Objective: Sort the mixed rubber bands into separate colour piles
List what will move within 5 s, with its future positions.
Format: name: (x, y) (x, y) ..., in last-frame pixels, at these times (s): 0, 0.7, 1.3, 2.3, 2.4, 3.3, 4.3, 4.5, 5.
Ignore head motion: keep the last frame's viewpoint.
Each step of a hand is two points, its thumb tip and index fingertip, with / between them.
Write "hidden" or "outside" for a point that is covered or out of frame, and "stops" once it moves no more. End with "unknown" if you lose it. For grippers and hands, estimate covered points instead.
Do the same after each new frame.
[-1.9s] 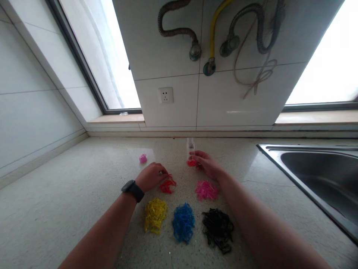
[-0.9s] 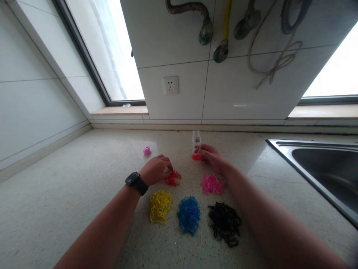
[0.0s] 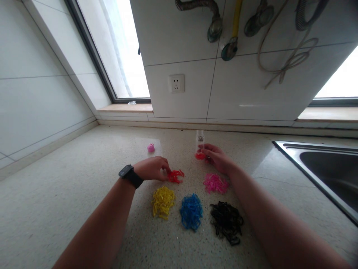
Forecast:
small pinch of red rubber bands: (169, 176) (172, 174) (174, 161) (193, 132) (193, 131) (193, 131) (193, 135) stops
left hand: (169, 179)/(172, 176) (172, 175)/(171, 176) (174, 164)/(173, 164) (195, 135)/(195, 134) (194, 133)/(195, 133) (194, 133)/(195, 135) (192, 133)/(194, 136) (193, 135)/(194, 137) (193, 136)/(192, 138)

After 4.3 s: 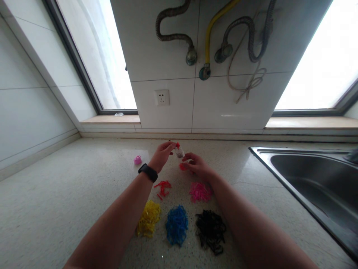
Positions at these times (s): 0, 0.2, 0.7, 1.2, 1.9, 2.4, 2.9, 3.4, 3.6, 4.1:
small clear plastic bottle: (181, 156) (181, 156) (180, 157) (182, 157) (183, 156) (183, 156) (182, 155) (181, 157) (179, 158) (177, 163)
bunch of red rubber bands: (163, 188) (163, 188) (163, 188) (163, 188) (164, 187) (165, 186) (165, 185) (162, 178) (159, 175) (155, 161)
left hand: (176, 144)/(178, 146) (177, 145)/(178, 147) (177, 146)/(177, 148) (173, 142)/(174, 144) (161, 198)/(165, 179) (167, 192)/(167, 186) (166, 188)/(165, 186) (161, 180)/(161, 179) (160, 177)/(159, 176) (156, 163)/(156, 161)

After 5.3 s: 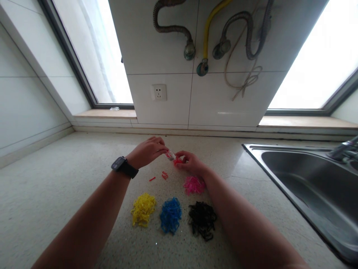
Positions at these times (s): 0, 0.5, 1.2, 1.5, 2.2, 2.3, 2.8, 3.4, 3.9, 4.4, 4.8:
small clear plastic bottle: (173, 158) (174, 156) (177, 155) (177, 155) (177, 154) (177, 155) (176, 156) (174, 157) (177, 154) stops
few loose red rubber bands: (164, 176) (164, 176) (164, 176) (164, 175) (164, 175) (164, 175) (167, 155) (169, 148) hidden hidden hidden
left hand: (167, 152)/(170, 152) (158, 152)/(159, 151) (152, 180)/(151, 178) (161, 172)/(159, 171) (166, 177)/(164, 174) (164, 176)/(164, 175) (165, 157)/(166, 156) (167, 148)/(166, 149) (165, 145)/(170, 142) (165, 158)/(168, 157) (167, 159)/(170, 158)
right hand: (177, 166)/(175, 157) (176, 165)/(176, 157) (177, 163)/(177, 157) (177, 163)/(178, 157) (177, 163)/(178, 157) (178, 162)/(178, 157) (178, 163)/(177, 156) (177, 165)/(176, 157) (179, 160)/(178, 155) stops

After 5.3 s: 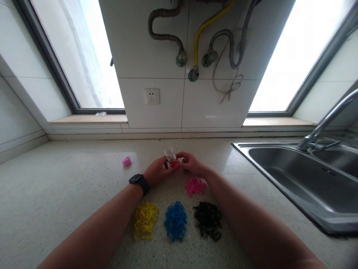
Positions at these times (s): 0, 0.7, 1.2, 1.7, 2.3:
small clear plastic bottle: (171, 158) (177, 165) stops
left hand: (177, 169)/(174, 162) (177, 179)/(174, 170) stops
right hand: (175, 166)/(173, 158) (208, 183)/(206, 178) (200, 193)/(200, 183) (200, 185)/(198, 179) (191, 194)/(195, 181)

